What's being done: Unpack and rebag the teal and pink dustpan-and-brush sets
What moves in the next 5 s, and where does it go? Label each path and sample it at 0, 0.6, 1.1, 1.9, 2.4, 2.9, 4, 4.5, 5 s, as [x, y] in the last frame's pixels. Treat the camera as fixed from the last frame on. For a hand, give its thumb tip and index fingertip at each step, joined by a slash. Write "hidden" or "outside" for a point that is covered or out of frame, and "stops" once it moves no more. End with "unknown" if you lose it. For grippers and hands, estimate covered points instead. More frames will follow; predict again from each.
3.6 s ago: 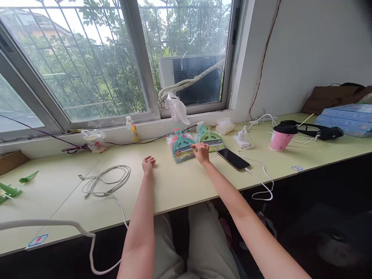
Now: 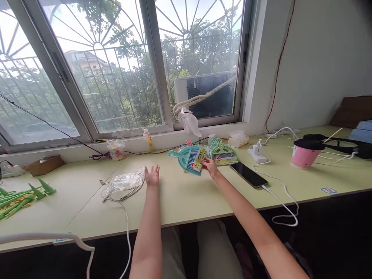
teal dustpan: [189, 159] [173, 161] [175, 162] [177, 169] [161, 191] [173, 193] stops
teal hand brush with blue bristles: [192, 159] [176, 162] [178, 163] [178, 171] [208, 188] stops
colorful paper label strip: [199, 160] [213, 165] [216, 169] [223, 179] stops
left hand: [147, 165]/[147, 164] [160, 160]/[165, 158] [162, 159]/[167, 160] [172, 161]/[175, 163] [157, 175]/[158, 181] [169, 175]/[165, 179] [154, 173]/[157, 178] stops
right hand: [198, 159]/[198, 159] [217, 167]/[215, 166] unknown

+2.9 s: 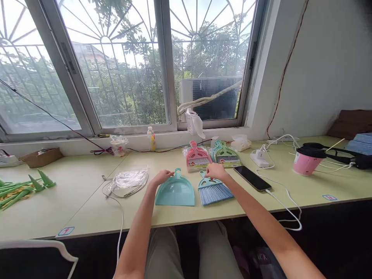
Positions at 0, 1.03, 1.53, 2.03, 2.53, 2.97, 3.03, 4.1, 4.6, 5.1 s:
teal dustpan: [176, 191] [175, 190] [175, 190] [175, 190] [176, 190] hidden hidden [195, 189] [177, 178] [166, 167]
teal hand brush with blue bristles: [213, 191] [213, 189] [213, 189] [213, 189] [209, 189] [214, 188] [214, 185] [198, 183] [178, 178] [167, 168]
left hand: [174, 173]/[170, 177] [158, 171]/[160, 176] [158, 171]/[160, 176] [160, 170]/[161, 175] [175, 178]/[169, 181] unknown
right hand: [204, 175]/[207, 176] [234, 156]/[233, 158] [243, 159]/[242, 160] [237, 156]/[237, 160] [205, 179]/[211, 179] [206, 179]/[209, 176] [205, 177]/[208, 176] [184, 183]/[185, 181] [175, 161]/[179, 163] [243, 193]/[238, 189]

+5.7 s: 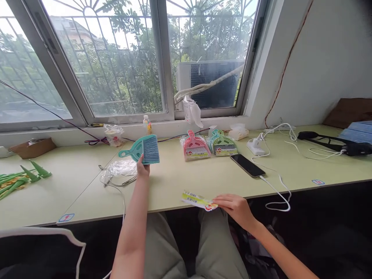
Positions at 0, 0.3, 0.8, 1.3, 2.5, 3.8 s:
teal dustpan: [144, 150] [147, 150] [158, 151] [158, 151] [169, 152] [170, 156]
teal hand brush with blue bristles: [148, 150] [151, 150] [161, 150] [161, 151] [172, 152] [172, 155]
colorful paper label strip: [199, 201] [180, 186] [163, 149] [165, 151] [177, 152] [177, 155]
clear plastic bag: [120, 169] [120, 169] [120, 169] [120, 169] [127, 169] [156, 159]
left hand: [144, 152]/[143, 151] [147, 153]/[145, 151] [161, 155]/[159, 151] [163, 159]/[159, 153] [152, 162]/[155, 161] [153, 161]/[154, 163]
right hand: [218, 206]/[211, 206] [187, 171]/[187, 173] [168, 159]/[164, 159] [166, 158]/[164, 156] [176, 156]/[177, 152] [177, 158]/[177, 154]

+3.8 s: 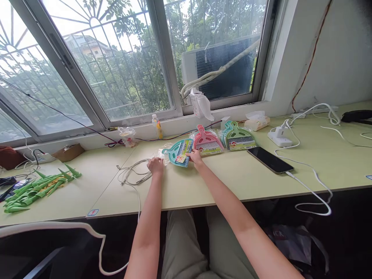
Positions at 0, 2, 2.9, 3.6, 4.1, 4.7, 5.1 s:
teal dustpan: [179, 153] [167, 158] [176, 148] [176, 149] [180, 146] [176, 148] [179, 150]
teal hand brush with blue bristles: [181, 152] [170, 157] [178, 148] [178, 149] [181, 146] [178, 148] [180, 151]
colorful paper label strip: [185, 152] [174, 155] [183, 147] [182, 150] [184, 148] [182, 153] [182, 157]
clear plastic bag: [164, 157] [148, 152] [158, 140] [167, 145] [177, 142] [176, 145] [178, 148]
left hand: [162, 159]/[163, 161] [139, 159]/[138, 156] [146, 151]/[143, 150] [163, 149]/[170, 149] [170, 150]/[176, 150] [175, 156]/[173, 152] [177, 159]/[175, 154]
right hand: [185, 154]/[186, 150] [176, 157]/[176, 153] [182, 151]/[183, 147] [180, 154]/[184, 151] [183, 152]/[185, 148] [184, 150]/[184, 149] [189, 147]/[187, 150]

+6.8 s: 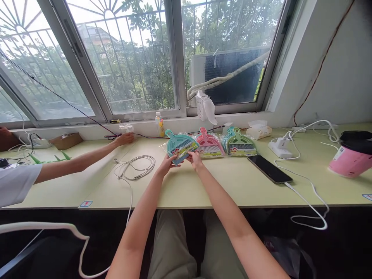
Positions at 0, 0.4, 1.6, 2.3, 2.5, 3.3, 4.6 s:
teal dustpan: [181, 146] [180, 144] [180, 145] [168, 146] [167, 146] [171, 156] [178, 148]
teal hand brush with blue bristles: [183, 146] [181, 144] [181, 145] [169, 147] [168, 146] [172, 155] [178, 148]
colorful paper label strip: [185, 150] [184, 149] [184, 150] [170, 151] [170, 150] [172, 157] [179, 152]
clear plastic bag: [181, 146] [180, 144] [180, 145] [168, 146] [167, 145] [171, 154] [178, 147]
left hand: [179, 155]/[177, 151] [176, 152]/[175, 150] [178, 154]/[174, 149] [163, 156]/[164, 152] [161, 156]/[163, 151] [163, 157]/[165, 155] [170, 154]/[170, 147]
right hand: [187, 152]/[188, 150] [186, 151]/[186, 148] [183, 153]/[185, 151] [192, 150]/[187, 146] [189, 152]/[182, 143] [188, 152]/[187, 154] [192, 147]/[189, 150]

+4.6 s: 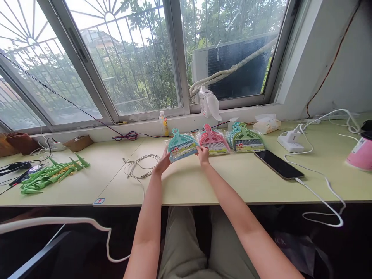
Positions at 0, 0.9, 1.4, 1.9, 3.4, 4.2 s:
teal dustpan: [182, 146] [180, 146] [178, 145] [158, 148] [162, 148] [162, 148]
teal hand brush with blue bristles: [183, 146] [181, 146] [179, 146] [159, 147] [163, 148] [163, 148]
colorful paper label strip: [184, 150] [181, 152] [180, 151] [159, 151] [163, 151] [163, 151]
clear plastic bag: [182, 145] [180, 146] [178, 145] [158, 147] [162, 147] [162, 147]
bagged pink dustpan-and-brush set: [213, 141] [213, 141] [213, 141] [214, 140] [194, 144] [195, 143]
left hand: [174, 152]/[175, 145] [173, 151]/[170, 148] [171, 152]/[169, 149] [153, 151]/[149, 150] [184, 141]/[186, 140] [181, 141]/[187, 140]
right hand: [196, 145]/[194, 148] [190, 148]/[190, 150] [190, 147]/[187, 151] [214, 143]/[208, 140] [200, 150]/[202, 155] [203, 145]/[206, 146]

